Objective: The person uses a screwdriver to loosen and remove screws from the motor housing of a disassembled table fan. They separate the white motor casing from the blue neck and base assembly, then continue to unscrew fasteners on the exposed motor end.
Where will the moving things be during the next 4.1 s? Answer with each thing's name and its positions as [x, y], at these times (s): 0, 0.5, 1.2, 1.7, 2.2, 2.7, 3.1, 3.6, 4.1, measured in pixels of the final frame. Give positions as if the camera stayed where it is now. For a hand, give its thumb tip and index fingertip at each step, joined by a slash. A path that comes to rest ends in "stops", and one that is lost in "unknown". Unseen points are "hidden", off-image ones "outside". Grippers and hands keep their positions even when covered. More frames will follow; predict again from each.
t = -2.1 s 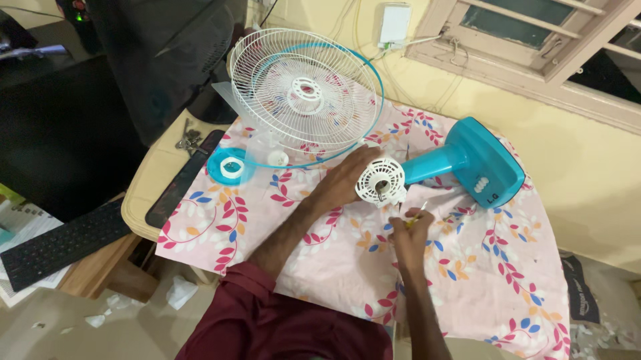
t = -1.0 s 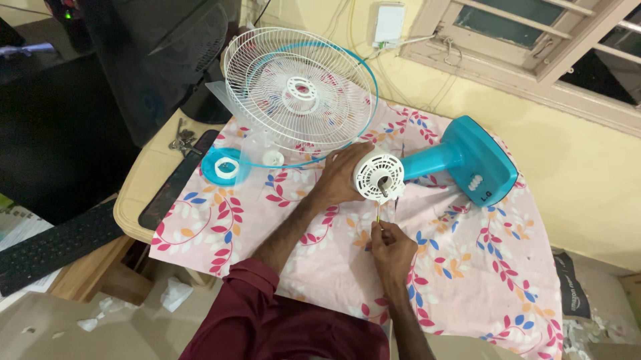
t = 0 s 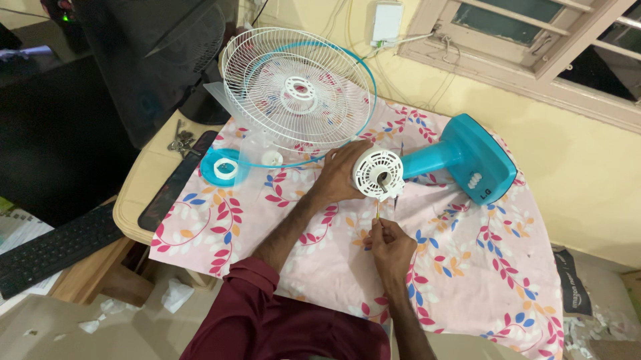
right hand: [374, 221]/[374, 221] [374, 221]/[375, 221] [373, 220]/[373, 223] [383, 227]/[385, 230] [386, 214]/[388, 215] stops

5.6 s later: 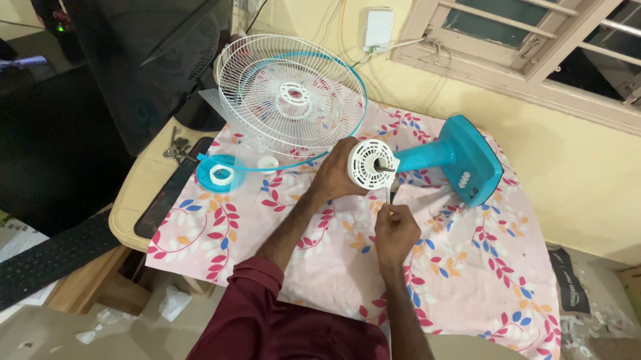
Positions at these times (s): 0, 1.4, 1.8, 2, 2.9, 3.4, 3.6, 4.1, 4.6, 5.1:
yellow-handled screwdriver: [389, 204] [392, 204] [391, 204] [392, 203] [393, 208] [394, 208] [393, 207] [388, 208] [399, 201] [407, 182]
right hand: [385, 206]/[387, 211] [389, 204]/[395, 211] [389, 204]/[395, 209] [390, 204]/[395, 208] [387, 203]/[393, 198] [388, 203]/[394, 197] [388, 202]/[393, 196] [384, 201]/[387, 198] [392, 198]/[394, 197] [396, 192]/[394, 187]

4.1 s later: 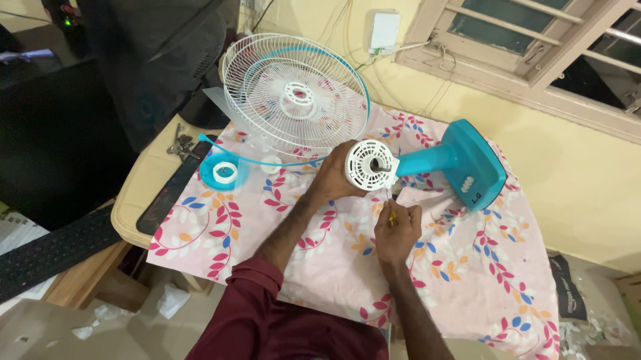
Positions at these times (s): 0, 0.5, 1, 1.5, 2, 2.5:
yellow-handled screwdriver: [392, 210] [402, 204] [411, 185] [419, 179] [365, 213] [355, 221]
right hand: [388, 203]/[391, 200] [396, 201]/[398, 199] [400, 194]/[398, 189] [417, 182]/[417, 178] [361, 216]/[364, 210] [353, 214]/[354, 214]

